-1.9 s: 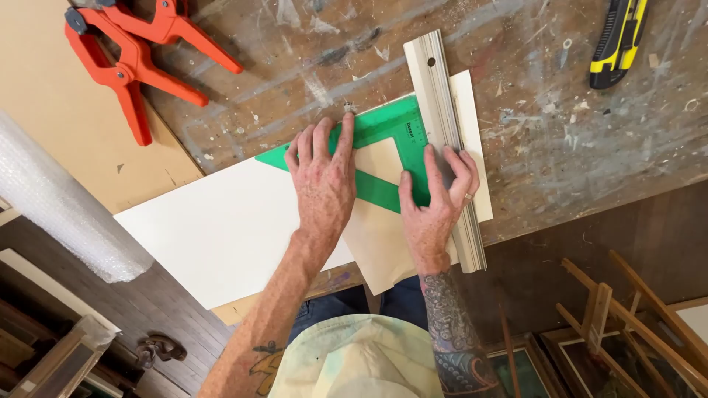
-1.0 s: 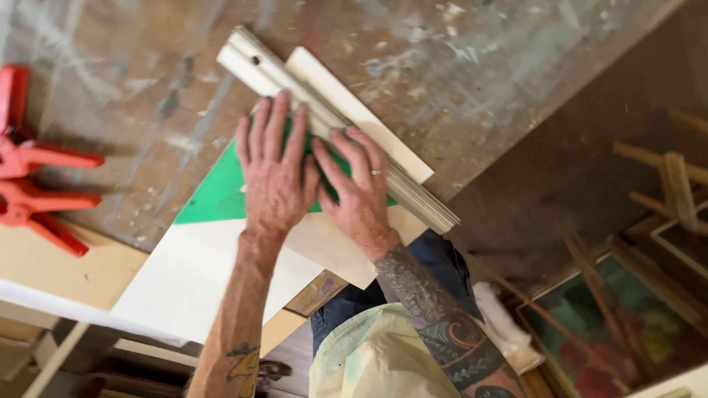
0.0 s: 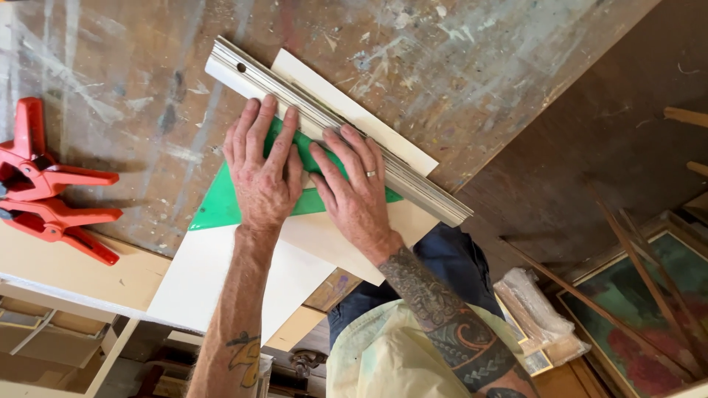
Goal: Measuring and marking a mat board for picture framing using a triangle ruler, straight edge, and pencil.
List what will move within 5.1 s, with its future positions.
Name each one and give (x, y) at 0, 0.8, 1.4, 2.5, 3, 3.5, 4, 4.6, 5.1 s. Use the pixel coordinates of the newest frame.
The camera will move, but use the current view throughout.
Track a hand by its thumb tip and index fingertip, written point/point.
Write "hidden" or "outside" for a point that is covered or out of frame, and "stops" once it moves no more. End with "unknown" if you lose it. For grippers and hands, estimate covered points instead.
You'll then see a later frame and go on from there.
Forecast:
green triangle ruler: (283, 180) (277, 181) (273, 186) (271, 175) (265, 178) (268, 180) (267, 182) (268, 181) (274, 176)
metal straight edge: (337, 135) (335, 135) (331, 137) (323, 138) stops
left hand: (292, 143)/(295, 111) (287, 142)/(291, 109) (272, 148)/(285, 112) (273, 176)/(248, 142) (228, 197)/(214, 176) (226, 199)/(214, 177) (223, 201)/(211, 180) (252, 193)/(216, 179) (329, 238)/(296, 222)
right hand: (311, 170)/(310, 144) (326, 185)/(330, 157) (324, 186)/(330, 150) (319, 188)/(320, 154) (317, 190)/(319, 155) (317, 190)/(313, 159) (316, 192)/(309, 164) stops

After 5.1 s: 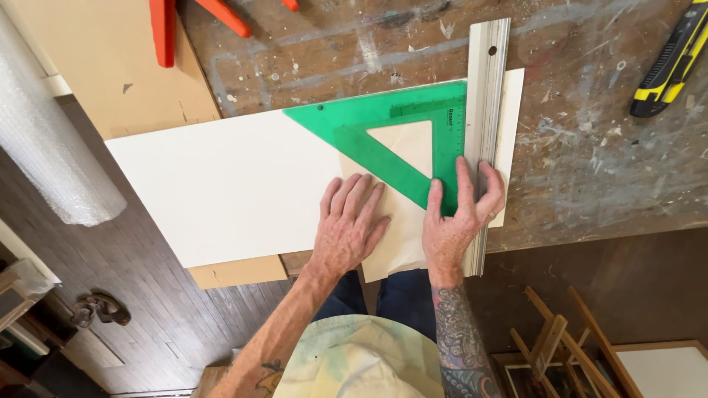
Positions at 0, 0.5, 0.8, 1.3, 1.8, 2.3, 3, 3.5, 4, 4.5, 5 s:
green triangle ruler: (404, 137) (406, 138) (405, 139) (405, 139) (405, 143) (598, 170) (612, 187) stops
metal straight edge: (481, 147) (484, 150) (483, 153) (483, 153) (483, 153) (483, 153) (483, 153) (484, 153) (483, 151) (523, 139) (571, 140)
beige paper sheet: (400, 199) (400, 199) (400, 199) (400, 199) (400, 199) (400, 199) (400, 199) (405, 195) (409, 193) (416, 193) (417, 191)
left hand: (390, 219)/(385, 186) (392, 220)/(384, 187) (392, 220)/(384, 187) (392, 221)/(384, 188) (391, 222)/(380, 190) (391, 222)/(381, 191) (411, 226)/(406, 188) (424, 216)/(416, 169) stops
right hand: (438, 179)/(458, 156) (408, 185)/(441, 150) (429, 187)/(473, 153) (414, 192)/(444, 143) (402, 129)/(402, 90) (663, 135)/(661, 116) (477, 203)/(513, 171) (464, 194)/(502, 168) (487, 184)/(500, 184) (527, 188)/(527, 184) (581, 165)/(585, 163)

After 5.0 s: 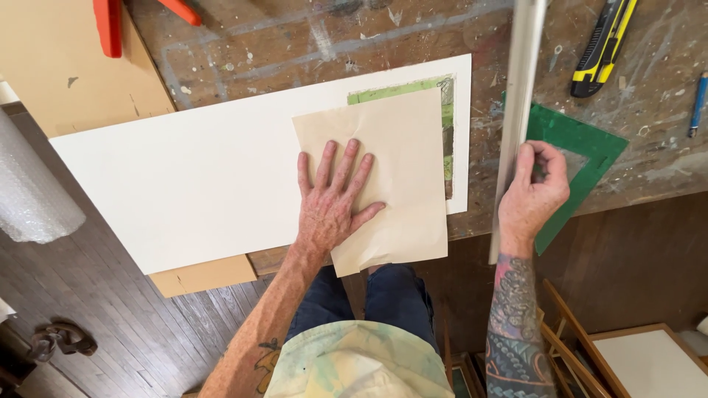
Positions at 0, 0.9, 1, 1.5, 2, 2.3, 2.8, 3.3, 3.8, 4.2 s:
metal straight edge: (515, 122) (503, 112) stops
beige paper sheet: (377, 180) (369, 164) stops
left hand: (387, 204)/(375, 156) (383, 189)/(366, 137) (383, 190)/(367, 138) (362, 159)/(345, 111) (355, 159)/(343, 109) (365, 160)/(342, 107) stops
right hand: (527, 144)/(531, 142) (421, 138)/(438, 111) (419, 134)/(438, 105) (410, 123)/(430, 90) (409, 120)/(429, 86) (409, 120)/(429, 86) (403, 112)/(430, 67) (402, 113)/(427, 67) (401, 113)/(427, 66) (402, 113)/(436, 69)

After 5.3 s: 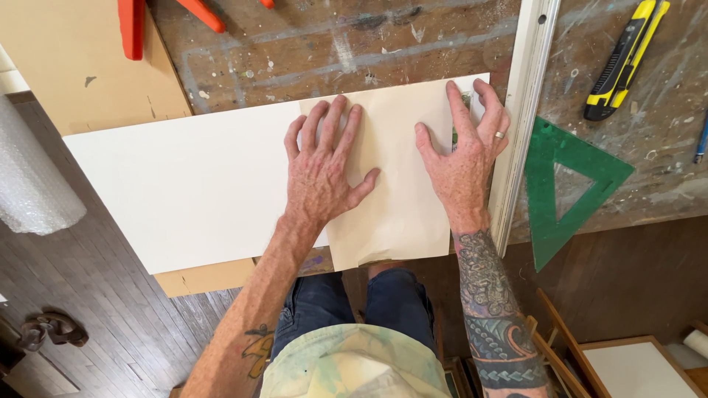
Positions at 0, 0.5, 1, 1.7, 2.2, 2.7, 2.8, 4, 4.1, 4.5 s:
left hand: (372, 173)/(361, 110) (367, 160)/(358, 107) (360, 157)/(357, 111) (371, 162)/(375, 105) (371, 160)/(369, 98) (370, 158)/(371, 96) (370, 157)/(369, 95) (366, 156)/(357, 92) stops
right hand: (419, 128)/(448, 84) (460, 132)/(495, 95) (534, 251)/(562, 259) (429, 249)/(449, 231) (444, 240)/(465, 233) (451, 241)/(460, 234) (451, 240)/(460, 234) (452, 237)/(455, 232) stops

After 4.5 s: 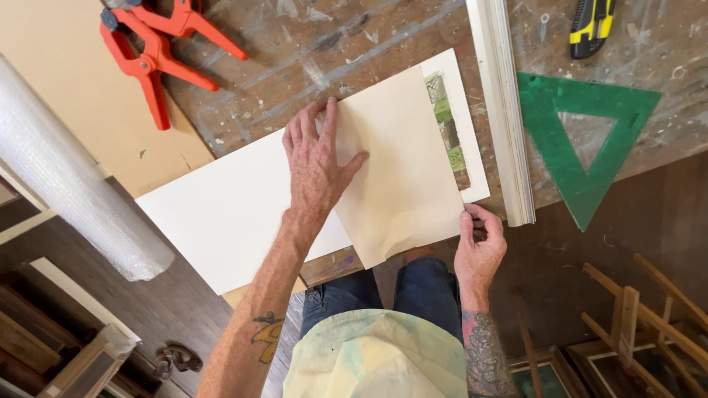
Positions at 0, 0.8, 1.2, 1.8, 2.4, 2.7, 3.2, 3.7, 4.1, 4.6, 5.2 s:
green triangle ruler: (584, 132) (584, 132) (638, 146) (400, 158) (387, 149) (386, 147) (382, 136) (383, 129) (382, 131) (381, 133) (376, 138)
left hand: (360, 157)/(335, 101) (362, 160)/(356, 119) (363, 161)/(353, 125) (374, 148)/(350, 106) (363, 145)/(351, 101) (369, 150)/(363, 119) (402, 189)/(374, 140) (405, 181)/(374, 131) stops
right hand: (465, 214)/(468, 208) (571, 204)/(612, 204) (636, 238)/(645, 225) (466, 218)/(466, 204) (429, 194)/(438, 165) (415, 175)/(424, 138) (411, 165)/(422, 130) (410, 159)/(422, 125) (412, 158)/(423, 123) (428, 158)/(452, 122) (524, 201)/(541, 189)

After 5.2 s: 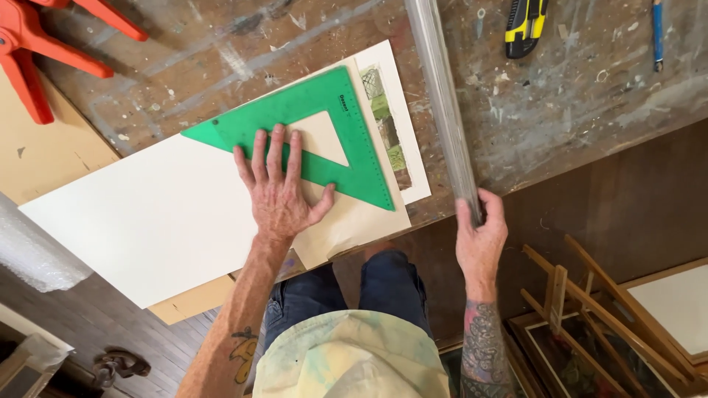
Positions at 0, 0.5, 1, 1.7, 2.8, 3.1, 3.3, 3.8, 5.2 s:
metal straight edge: (445, 102) (401, 121) (378, 124) (376, 129) (379, 119) (374, 111) stops
left hand: (334, 184)/(300, 132) (340, 186)/(297, 133) (337, 188)/(300, 137) (342, 188)/(311, 136) (350, 187)/(317, 131) (346, 186)/(313, 132) (342, 186)/(310, 132) (339, 187)/(305, 131) (344, 185)/(308, 129)
right hand: (457, 201)/(474, 190) (432, 224)/(440, 208) (416, 225)/(421, 205) (414, 224)/(418, 205) (371, 161)/(374, 136) (365, 162)/(356, 141) (362, 163)/(355, 139) (361, 162)/(353, 137) (366, 147)/(365, 119)

